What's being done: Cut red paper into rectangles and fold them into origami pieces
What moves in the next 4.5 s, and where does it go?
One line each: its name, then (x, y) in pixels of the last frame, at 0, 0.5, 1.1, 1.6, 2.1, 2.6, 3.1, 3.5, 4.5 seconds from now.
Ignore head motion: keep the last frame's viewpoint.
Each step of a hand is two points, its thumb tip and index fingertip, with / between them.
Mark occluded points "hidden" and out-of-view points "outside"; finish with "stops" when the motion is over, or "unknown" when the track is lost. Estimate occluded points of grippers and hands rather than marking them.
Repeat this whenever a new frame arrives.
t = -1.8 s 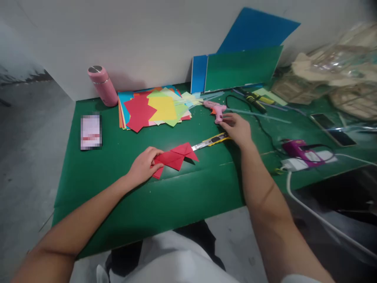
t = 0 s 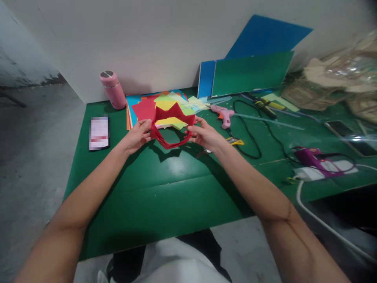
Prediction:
red origami crown: (173, 127) (189, 97) (178, 95) (180, 95) (177, 99) (171, 108) stops
stack of red paper rectangles: (144, 109) (144, 109) (150, 109) (148, 107) (146, 104) (157, 145) (165, 155) (165, 160) (151, 152)
left hand: (151, 118)/(151, 121) (162, 127)/(149, 110) (151, 125)/(146, 107) (156, 115)/(145, 103) (148, 109)/(145, 99) (152, 152)/(153, 141) (159, 147)/(174, 150) (168, 166)/(171, 156) (153, 154)/(148, 134)
right hand: (188, 127)/(193, 119) (197, 95)/(199, 97) (187, 88)/(189, 94) (186, 91)/(186, 97) (185, 91)/(183, 99) (178, 139)/(175, 139) (169, 152)/(172, 134) (166, 152)/(174, 141) (171, 125)/(171, 126)

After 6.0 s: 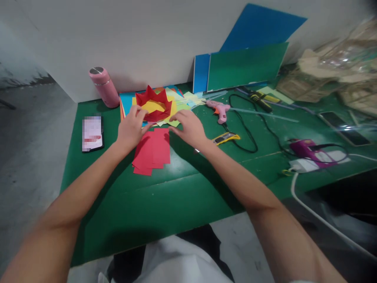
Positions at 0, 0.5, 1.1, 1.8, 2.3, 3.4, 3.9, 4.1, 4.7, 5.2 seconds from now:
stack of red paper rectangles: (151, 151) (143, 150) (134, 156) (141, 156) (146, 152) (158, 158) (157, 153) (158, 152) (159, 147) (157, 138)
left hand: (152, 125)/(148, 114) (155, 165)/(152, 147) (175, 167)/(173, 148) (146, 159)/(131, 137) (150, 161)/(140, 131) (163, 167)/(149, 142) unknown
right hand: (168, 127)/(168, 121) (168, 157)/(163, 143) (171, 161)/(166, 146) (166, 157)/(163, 136) (174, 148)/(173, 129) (164, 154)/(161, 134) (158, 151)/(174, 120) (161, 146)/(175, 121) (164, 147)/(156, 133) (173, 142)/(174, 125)

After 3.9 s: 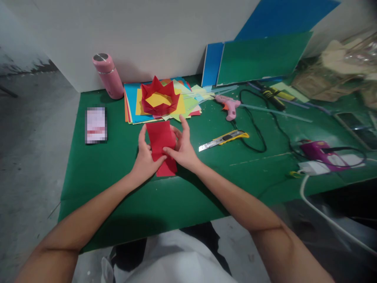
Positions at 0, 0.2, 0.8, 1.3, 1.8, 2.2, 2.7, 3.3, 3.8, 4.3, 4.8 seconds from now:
stack of red paper rectangles: (162, 148) (163, 147) (165, 142) (163, 133) (161, 138) (162, 138) (162, 139) (163, 142) (163, 140) (163, 141) (166, 152)
right hand: (163, 146)/(181, 114) (167, 141)/(182, 115) (170, 143)/(162, 127) (179, 137)/(182, 120) (175, 138)/(179, 133) (174, 138)/(180, 121) (181, 127)/(176, 134) (179, 129)/(173, 136) (178, 138)/(174, 130) (180, 136)/(175, 137) (179, 144)/(170, 140)

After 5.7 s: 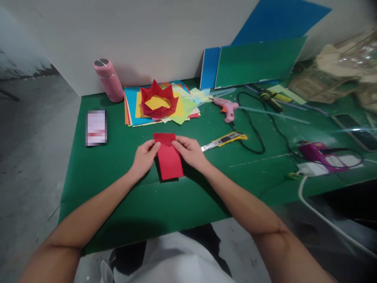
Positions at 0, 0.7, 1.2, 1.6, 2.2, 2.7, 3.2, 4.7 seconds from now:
stack of red paper rectangles: (168, 156) (164, 155) (169, 160) (169, 161) (166, 165) (169, 169) (170, 164) (166, 161)
left hand: (162, 142)/(163, 144) (158, 141)/(159, 145) (160, 146)/(158, 146) (156, 141)/(162, 142) (167, 145)/(162, 153) (169, 151)/(164, 158) (163, 144)/(168, 146) (161, 143)/(161, 143)
right hand: (171, 142)/(165, 142) (172, 143)/(167, 146) (172, 146)/(167, 145) (175, 148)/(170, 150) (173, 151)/(169, 155) (170, 152)/(174, 154) (171, 147)/(172, 146) (177, 145)/(171, 138)

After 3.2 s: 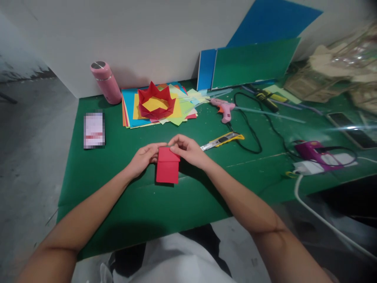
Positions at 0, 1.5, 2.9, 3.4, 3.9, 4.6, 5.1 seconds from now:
stack of red paper rectangles: (168, 165) (164, 162) (183, 124) (179, 133) stops
single red paper rectangle: hidden hidden hidden (193, 122) (160, 153) stops
left hand: (161, 145)/(166, 147) (159, 145)/(159, 144) (154, 146)/(157, 145) (156, 147)/(157, 141) (154, 149)/(157, 149) (161, 155)/(157, 150) (161, 155)/(166, 156)
right hand: (169, 148)/(170, 147) (175, 146)/(168, 139) (191, 131)/(194, 133) (195, 128)/(194, 130) (168, 154)/(164, 155) (167, 160)/(166, 159) (170, 167)/(165, 161)

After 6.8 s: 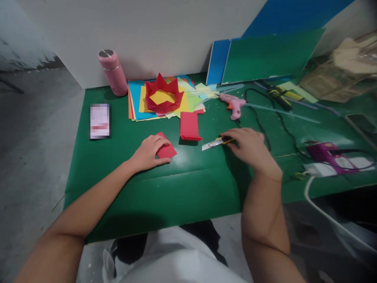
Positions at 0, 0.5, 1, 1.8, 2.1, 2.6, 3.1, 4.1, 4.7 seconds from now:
yellow utility knife: (226, 140) (203, 146) (196, 151) (202, 150) (202, 147) (206, 129) (203, 132) (197, 142) (196, 147)
left hand: (170, 160)/(169, 145) (169, 160)/(169, 143) (169, 158)/(166, 151) (162, 149)/(166, 147) (162, 151)/(166, 142) (161, 154)/(166, 142) (166, 158)/(166, 145) (165, 156)/(164, 150) (168, 156)/(164, 151)
right hand: (230, 143)/(222, 137) (206, 150)/(202, 145) (194, 153)/(185, 148) (209, 153)/(206, 150) (214, 150)/(206, 145) (212, 138)/(210, 132) (211, 139)/(210, 137) (203, 145)/(204, 144) (196, 151)/(192, 144)

